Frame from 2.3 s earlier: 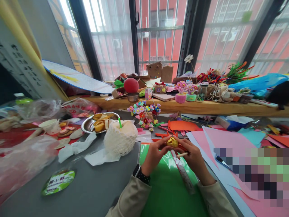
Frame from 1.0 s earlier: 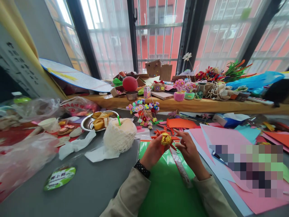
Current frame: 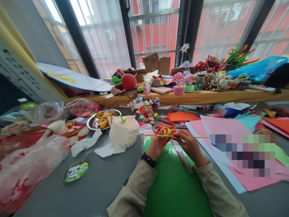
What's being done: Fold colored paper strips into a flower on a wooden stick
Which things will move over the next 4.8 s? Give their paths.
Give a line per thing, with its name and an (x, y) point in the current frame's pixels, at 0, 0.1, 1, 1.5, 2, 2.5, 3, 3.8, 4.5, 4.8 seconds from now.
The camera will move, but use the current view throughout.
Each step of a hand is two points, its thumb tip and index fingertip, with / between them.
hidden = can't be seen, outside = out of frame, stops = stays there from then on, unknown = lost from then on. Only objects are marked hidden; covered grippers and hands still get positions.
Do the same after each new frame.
thin wooden stick: (175, 136) (180, 139) (180, 143) (181, 142) (183, 139) (183, 139) (184, 138) (183, 139) stops
left hand: (163, 129)/(166, 128) (164, 130)/(167, 129) (166, 129)/(169, 131) (169, 131)/(171, 132) (170, 133)/(172, 133) (161, 128)/(172, 131) (165, 129)/(172, 132) (173, 137)/(172, 132) stops

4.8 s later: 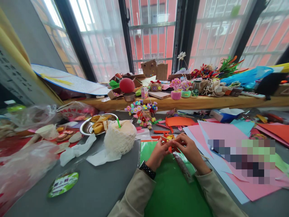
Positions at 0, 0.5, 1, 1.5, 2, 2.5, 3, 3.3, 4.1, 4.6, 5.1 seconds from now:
left hand: (172, 141)/(171, 138) (174, 143)/(170, 134) (160, 133)/(170, 133) (157, 132)/(168, 133) (167, 139)/(167, 132) (169, 139)/(169, 134) (171, 140)/(170, 133) (171, 141)/(171, 134) (166, 136)/(168, 132) (169, 141)/(168, 135) (172, 142)/(169, 136)
right hand: (173, 141)/(175, 145) (172, 143)/(176, 147) (172, 144)/(175, 145) (172, 144)/(175, 145) (171, 144)/(175, 144) (172, 147)/(180, 145) (172, 147)/(177, 149) (172, 146)/(179, 148) (172, 144)/(176, 138) (173, 147)/(172, 135) (171, 150)/(170, 137)

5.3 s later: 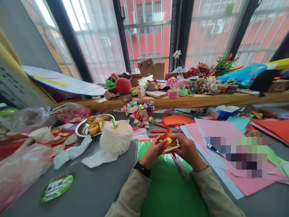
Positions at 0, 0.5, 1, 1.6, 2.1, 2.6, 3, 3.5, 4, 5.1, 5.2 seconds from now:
yellow and orange paper flower: (170, 142) (170, 143) (170, 143) (170, 141) (171, 140) (170, 141) (170, 141) (169, 143) (158, 136) (166, 138) (166, 138)
left hand: (167, 140)/(168, 136) (168, 139)/(169, 138) (169, 140)/(171, 138) (166, 137)/(175, 144) (173, 145)/(175, 140) (165, 138)/(173, 143) (165, 136)/(174, 149) (166, 136)/(169, 147) (153, 132)/(160, 138) (165, 141)/(165, 140) (164, 141)/(164, 140)
right hand: (168, 146)/(169, 138) (166, 148)/(166, 138) (166, 147)/(167, 138) (167, 144)/(167, 138) (170, 141)/(169, 137) (168, 148)/(168, 136) (166, 147)/(169, 137) (166, 149)/(169, 140) (164, 152)/(165, 138) (169, 141)/(170, 143) (168, 142)/(168, 143)

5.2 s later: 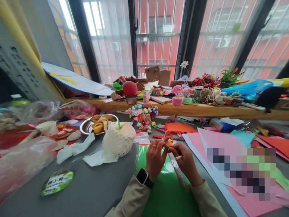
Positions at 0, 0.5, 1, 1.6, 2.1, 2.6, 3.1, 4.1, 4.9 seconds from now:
yellow and orange paper flower: (168, 145) (169, 144) (170, 150) stops
right hand: (171, 149)/(170, 150) (170, 150)/(169, 148) (173, 148)/(169, 144) stops

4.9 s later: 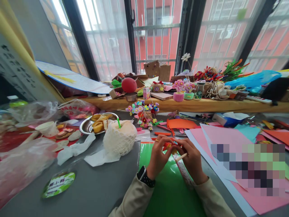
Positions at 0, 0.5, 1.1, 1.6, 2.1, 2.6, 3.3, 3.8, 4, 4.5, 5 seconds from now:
yellow and orange paper flower: (173, 148) (174, 147) (173, 148) (174, 149) (173, 155) (173, 163) (173, 163) (172, 164) stops
thin wooden stick: (183, 156) (183, 155) (182, 155) (183, 153) (181, 150) (180, 150) (179, 148) (178, 148) (178, 149) (180, 150) (181, 150)
left hand: (173, 146)/(173, 144) (172, 146)/(172, 144) (171, 145)/(173, 145) (171, 146)/(172, 146) (171, 146)/(169, 145) (173, 151)/(172, 150) (174, 152)/(172, 151) (173, 154)/(174, 151) (174, 154)/(174, 151) stops
right hand: (175, 146)/(173, 140) (175, 146)/(172, 140) (174, 146)/(171, 139) (175, 146)/(173, 142) (174, 146)/(171, 144) (172, 152)/(174, 152) (172, 151)/(175, 155) (172, 152)/(176, 154) (172, 153)/(176, 154) (174, 150)/(174, 155) (174, 151)/(175, 154)

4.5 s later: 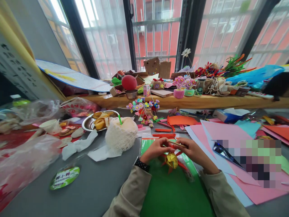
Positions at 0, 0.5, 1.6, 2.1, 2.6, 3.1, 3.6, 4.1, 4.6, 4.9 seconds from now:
right hand: (174, 145)/(174, 150) (174, 146)/(175, 149) (175, 142)/(176, 144) (175, 145)/(175, 146) (174, 148)/(176, 149) stops

